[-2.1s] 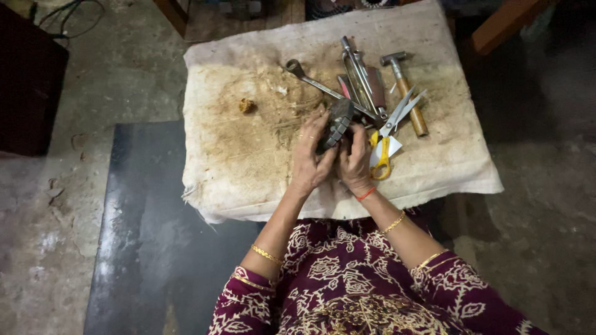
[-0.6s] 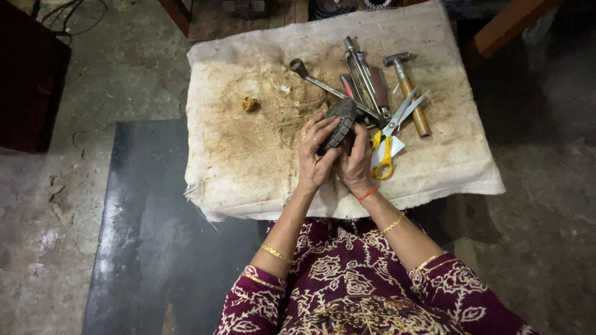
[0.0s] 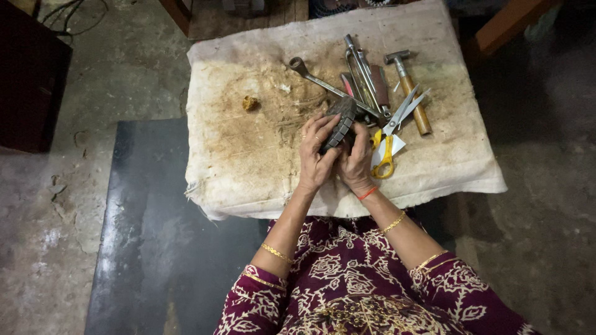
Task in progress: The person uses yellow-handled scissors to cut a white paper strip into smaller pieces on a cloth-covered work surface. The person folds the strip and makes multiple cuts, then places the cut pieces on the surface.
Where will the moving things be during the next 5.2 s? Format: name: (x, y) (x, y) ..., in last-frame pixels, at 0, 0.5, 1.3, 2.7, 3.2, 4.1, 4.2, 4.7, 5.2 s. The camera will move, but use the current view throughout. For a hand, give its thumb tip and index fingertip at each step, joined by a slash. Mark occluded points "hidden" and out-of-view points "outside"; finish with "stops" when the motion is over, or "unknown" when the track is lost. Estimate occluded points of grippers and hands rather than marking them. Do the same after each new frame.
round slotted metal stator with shaft: (339, 123) (339, 122) (339, 122) (316, 111) (312, 108) (313, 110) stops
left hand: (339, 150)/(337, 118) (337, 153)/(337, 119) (338, 154)/(336, 119) (300, 118)/(306, 108) (288, 111)/(295, 104) (292, 114)/(299, 108) (292, 114)/(299, 107) (292, 112)/(300, 105) (312, 116)/(306, 96)
right hand: (340, 140)/(351, 123) (340, 140)/(353, 123) (339, 139)/(352, 122) (332, 141)/(344, 127) (326, 143)/(338, 131) (326, 142)/(337, 131) (326, 141)/(337, 132) (324, 143)/(339, 128) (327, 140)/(337, 124)

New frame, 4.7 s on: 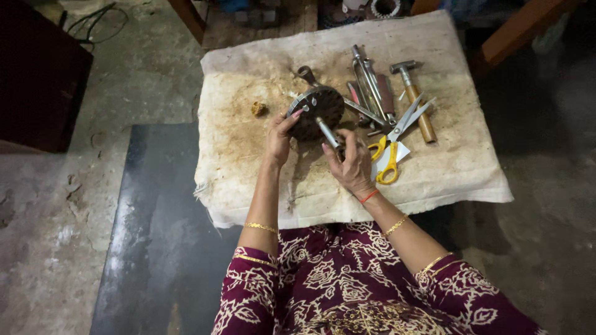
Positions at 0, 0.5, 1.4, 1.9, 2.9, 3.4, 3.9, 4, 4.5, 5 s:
round slotted metal stator with shaft: (316, 114) (319, 113) (320, 111) (320, 109) (303, 113) stops
left hand: (296, 116)/(304, 110) (314, 120)/(309, 101) (318, 106)/(316, 99) (318, 107)/(315, 98) (295, 126)/(291, 115) (296, 128)/(291, 116) (299, 126)/(295, 115) (300, 127)/(296, 118) (302, 130)/(300, 124) (302, 132)/(299, 123)
right hand: (325, 145)/(340, 131) (328, 142)/(338, 127) (334, 137)/(339, 130) (332, 136)/(338, 130) (332, 142)/(333, 139) (331, 142)/(333, 143) (338, 132)/(339, 127) (328, 126)/(331, 114) (299, 132)/(301, 104) (302, 135)/(301, 106)

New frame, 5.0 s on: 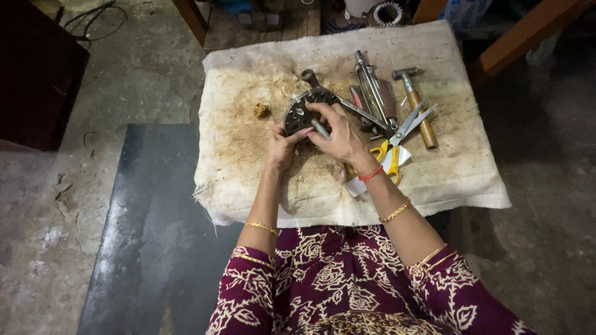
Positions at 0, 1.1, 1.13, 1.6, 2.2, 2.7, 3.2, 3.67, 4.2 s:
right hand: (309, 134)/(310, 106) (357, 117)/(361, 118) (355, 120)/(360, 120) (352, 126)/(358, 126) stops

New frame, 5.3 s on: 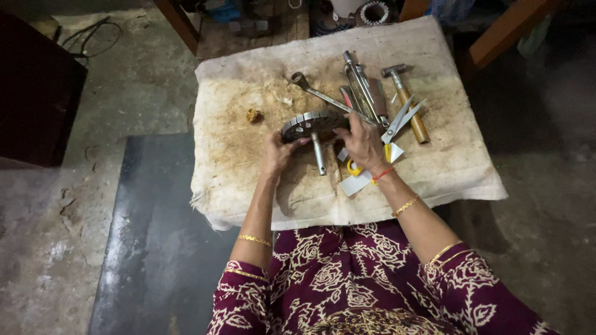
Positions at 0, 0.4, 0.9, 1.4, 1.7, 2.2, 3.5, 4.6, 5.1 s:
round slotted metal stator with shaft: (314, 126) (322, 121) (321, 122) (318, 119) (319, 118) (319, 121) (319, 123) (301, 111) (307, 101)
left hand: (306, 139)/(303, 132) (316, 138)/(307, 126) (314, 138)/(308, 128) (317, 135)/(307, 128) (318, 137)/(309, 130) (317, 136)/(308, 128) (318, 140)/(307, 130) (316, 130)/(306, 128) (310, 124)/(302, 121)
right hand: (336, 128)/(344, 118) (344, 117)/(352, 106) (340, 117)/(349, 110) (340, 111)/(345, 104) (344, 114)/(345, 103) (346, 112)/(347, 104) (352, 117)/(347, 107) (344, 159)/(347, 150) (345, 148)/(348, 144)

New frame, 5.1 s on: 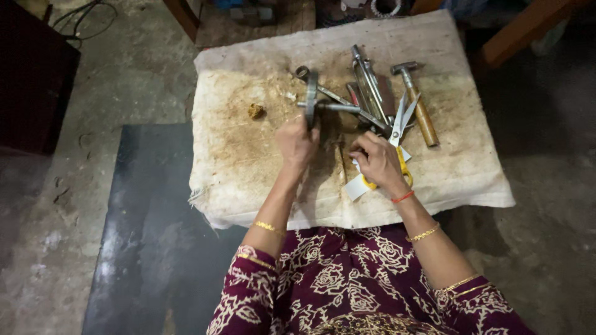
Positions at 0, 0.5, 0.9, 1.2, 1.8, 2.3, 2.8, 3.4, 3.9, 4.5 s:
yellow-handled scissors: (395, 139) (395, 139) (395, 139) (395, 139) (391, 144) (390, 146) (383, 151) (375, 178) stops
long white paper strip: (363, 183) (363, 183) (363, 183) (363, 183) (363, 183) (363, 183) (376, 175) (395, 151) (374, 133) (378, 138)
small white paper piece: (356, 163) (355, 162) (353, 153) (342, 160) (340, 154) (339, 154) (340, 154) (341, 157) (338, 152) (339, 147)
left hand: (315, 125)/(307, 122) (329, 122)/(315, 118) (342, 143)/(330, 139) (340, 153)/(340, 153) (339, 154)/(339, 150) (339, 153)/(339, 149) (340, 152)/(339, 149) (341, 155)/(339, 153) (337, 150)/(336, 151) (341, 149)/(335, 146)
right hand: (351, 153)/(355, 148) (351, 151)/(354, 147) (354, 146)/(357, 140) (371, 148)/(371, 144) (392, 154)/(406, 146) (401, 153)/(403, 144) (394, 158)/(400, 147) (413, 104)/(417, 107) (404, 114)/(408, 116) (407, 121)/(406, 123)

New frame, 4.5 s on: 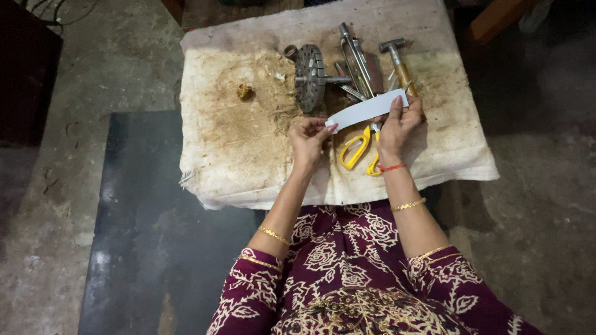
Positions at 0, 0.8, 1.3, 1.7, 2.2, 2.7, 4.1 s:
long white paper strip: (369, 110) (367, 107) (369, 107) (370, 106) (371, 99) (361, 102) (346, 105)
left hand: (333, 126)/(326, 124) (337, 120)/(334, 116) (334, 125)/(334, 114) (334, 124)/(335, 123) (331, 121)/(334, 120) (333, 122)/(331, 115) (342, 125)/(341, 128)
right hand: (398, 97)/(397, 99) (349, 113)/(356, 110) (359, 105)/(362, 106) (360, 105)/(364, 105) (357, 108)/(358, 111) (358, 109)/(363, 107) (350, 111)/(353, 107)

